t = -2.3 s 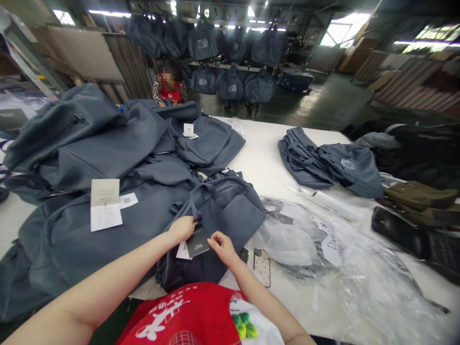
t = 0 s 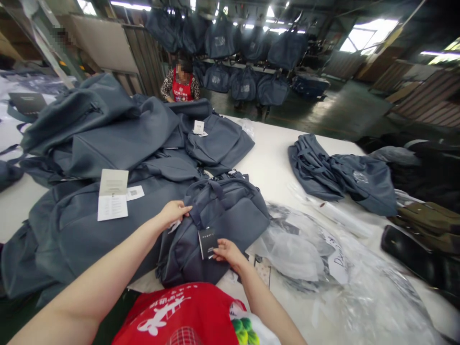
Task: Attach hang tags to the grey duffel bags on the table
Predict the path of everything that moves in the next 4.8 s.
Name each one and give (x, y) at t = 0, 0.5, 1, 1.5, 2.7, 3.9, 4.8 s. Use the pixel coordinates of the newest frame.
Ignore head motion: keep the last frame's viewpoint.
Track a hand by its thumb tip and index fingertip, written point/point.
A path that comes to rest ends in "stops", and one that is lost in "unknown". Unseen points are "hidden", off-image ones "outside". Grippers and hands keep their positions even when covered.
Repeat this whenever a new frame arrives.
grey duffel bag: (213, 228) (215, 232) (214, 181) (205, 130) stops
black and white hang tags: (208, 243) (221, 235) (222, 198) (198, 121) stops
white tissue strip: (175, 225) (173, 218) (171, 210) (168, 200) (203, 261) (268, 209) hidden
left hand: (192, 206)/(186, 212) (202, 226)/(195, 222) (162, 165)/(164, 171) (166, 175)/(183, 179) (207, 257)/(210, 256) (262, 219)/(263, 225) (221, 187)/(217, 188)

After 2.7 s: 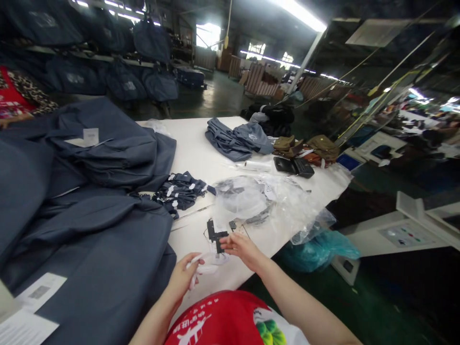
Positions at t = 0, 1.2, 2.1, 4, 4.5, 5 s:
grey duffel bag: (229, 143) (229, 143) (229, 143) hidden (239, 124) (205, 210)
white tissue strip: (200, 267) (221, 188) hidden hidden hidden (180, 250)
white tissue strip: hidden hidden hidden hidden (244, 129) (237, 223)
bunch of navy shoulder straps: (180, 192) (180, 192) (183, 199) (212, 190) stops
left hand: (202, 260)/(203, 258) (222, 197)/(225, 201) (169, 198)/(165, 203) unknown
right hand: (228, 238)/(227, 244) (222, 158)/(222, 164) (182, 186)/(181, 179) unknown

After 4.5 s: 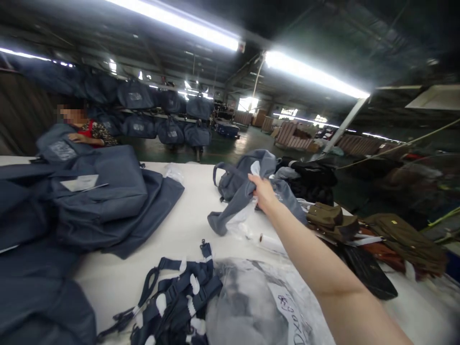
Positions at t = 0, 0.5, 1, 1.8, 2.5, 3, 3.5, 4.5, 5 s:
grey duffel bag: (244, 192) outside outside outside outside outside outside outside outside
white tissue strip: hidden outside hidden outside outside outside outside (171, 314) (153, 344)
white tissue strip: (248, 203) outside outside outside outside outside outside (186, 281) (170, 296)
right hand: (245, 177)/(243, 183) outside outside outside outside outside outside (194, 309)/(189, 298) (182, 309)/(178, 292)

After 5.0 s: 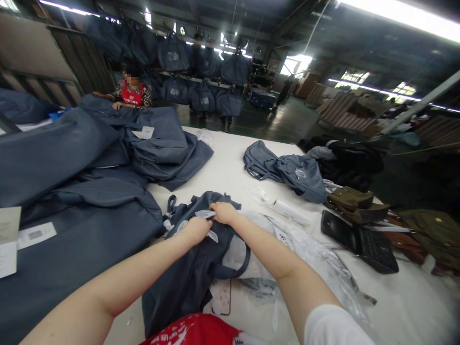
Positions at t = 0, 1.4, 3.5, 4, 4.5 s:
grey duffel bag: (193, 261) (126, 286) (141, 282) (141, 262) hidden
white tissue strip: (198, 228) (51, 290) (69, 296) (68, 264) hidden
white tissue strip: (205, 214) (180, 194) hidden (127, 277) hidden
navy shoulder strap: hidden hidden hidden (146, 205) (165, 198)
left hand: (207, 226)/(208, 228) (64, 297)/(59, 278) (100, 287)/(112, 283) (93, 253)/(108, 259) unknown
right hand: (214, 218)/(211, 210) (162, 206)/(170, 202) unknown

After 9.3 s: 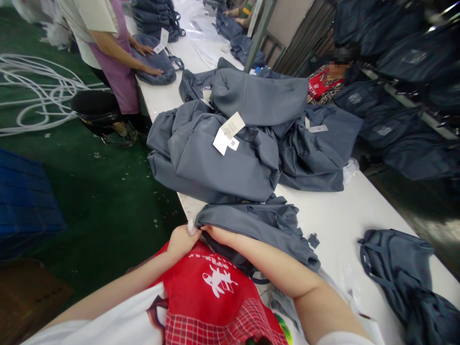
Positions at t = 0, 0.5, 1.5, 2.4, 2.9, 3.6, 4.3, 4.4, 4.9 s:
grey duffel bag: (255, 236) (256, 237) (257, 234) (263, 236) (267, 235) (269, 247) (268, 249) (268, 248) (284, 238)
white tissue strip: (191, 227) (194, 227) (190, 222) (228, 191) (232, 192) (302, 230) (284, 231) (286, 233) (247, 214)
left hand: (200, 231)/(197, 237) (200, 230)/(197, 233) (198, 229)/(196, 231) (241, 201)/(232, 202) (241, 198)/(231, 196) (301, 245)/(288, 232) (298, 242)/(286, 244) (299, 243)/(288, 246) (254, 228)/(238, 230)

